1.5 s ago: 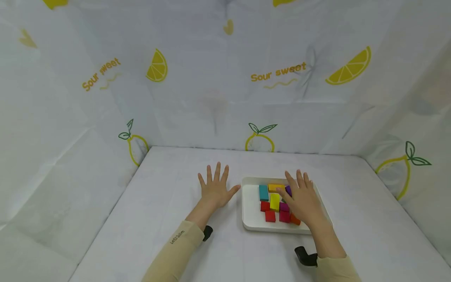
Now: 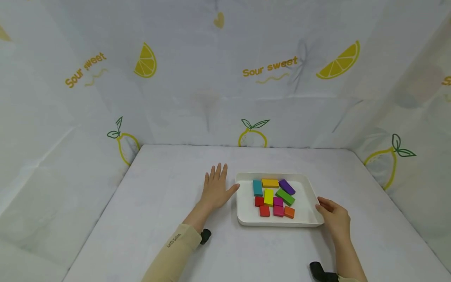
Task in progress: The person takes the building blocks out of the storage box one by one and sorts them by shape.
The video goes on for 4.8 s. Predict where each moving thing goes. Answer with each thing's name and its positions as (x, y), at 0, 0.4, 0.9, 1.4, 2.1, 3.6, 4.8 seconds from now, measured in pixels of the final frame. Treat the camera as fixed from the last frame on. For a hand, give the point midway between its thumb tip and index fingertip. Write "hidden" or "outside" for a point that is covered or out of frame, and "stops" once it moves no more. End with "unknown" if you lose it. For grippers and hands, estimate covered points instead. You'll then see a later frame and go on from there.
yellow rectangular block: (268, 197) (268, 197) (268, 197) (268, 197) (269, 196) (269, 197) (244, 176)
left hand: (237, 174) (244, 177) (264, 184) (279, 191) (279, 197) (281, 197) (253, 176)

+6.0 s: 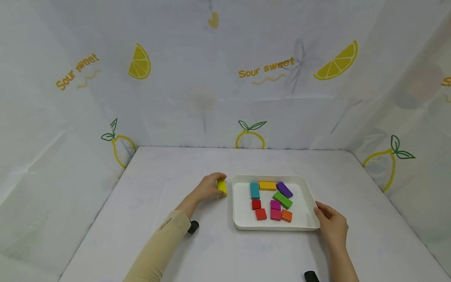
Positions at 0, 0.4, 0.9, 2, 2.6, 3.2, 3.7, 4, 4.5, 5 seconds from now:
left hand: (231, 186) (232, 187) (232, 188) (233, 184) (247, 179) (263, 184) (266, 184) (268, 186) stops

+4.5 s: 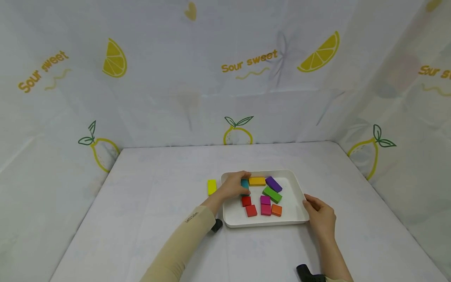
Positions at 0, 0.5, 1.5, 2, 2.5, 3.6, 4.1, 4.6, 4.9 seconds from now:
teal rectangular block: (245, 186) (245, 187) (245, 187) (245, 187) (247, 187) (205, 179) (201, 184) stops
left hand: (257, 183) (256, 184) (256, 185) (256, 185) (258, 184) (215, 177) (212, 181) (212, 185) (213, 185)

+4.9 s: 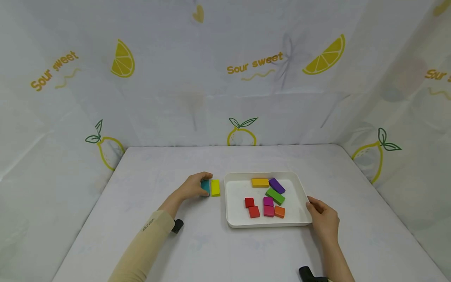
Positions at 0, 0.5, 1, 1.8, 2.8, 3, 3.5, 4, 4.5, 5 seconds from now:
left hand: (216, 185) (216, 185) (216, 186) (219, 178) (271, 188) (278, 190) stops

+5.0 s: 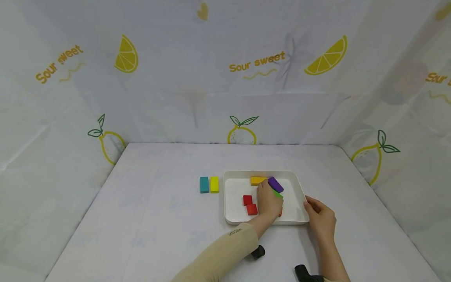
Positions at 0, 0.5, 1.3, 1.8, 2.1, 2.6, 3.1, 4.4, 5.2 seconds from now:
green rectangular block: (277, 194) (277, 194) (278, 195) (276, 191) (267, 184) (233, 169) (201, 171) (193, 184) (194, 185)
left hand: (280, 190) (279, 191) (281, 192) (280, 188) (271, 183) (238, 167) (206, 170) (199, 182) (200, 183)

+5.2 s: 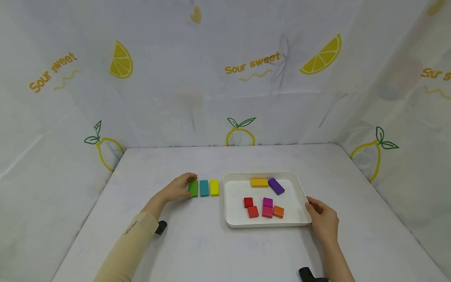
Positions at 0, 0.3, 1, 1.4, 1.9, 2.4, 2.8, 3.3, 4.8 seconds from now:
left hand: (199, 186) (199, 186) (216, 173) (242, 175) (269, 176) (286, 172) (289, 177) (288, 178) (287, 184)

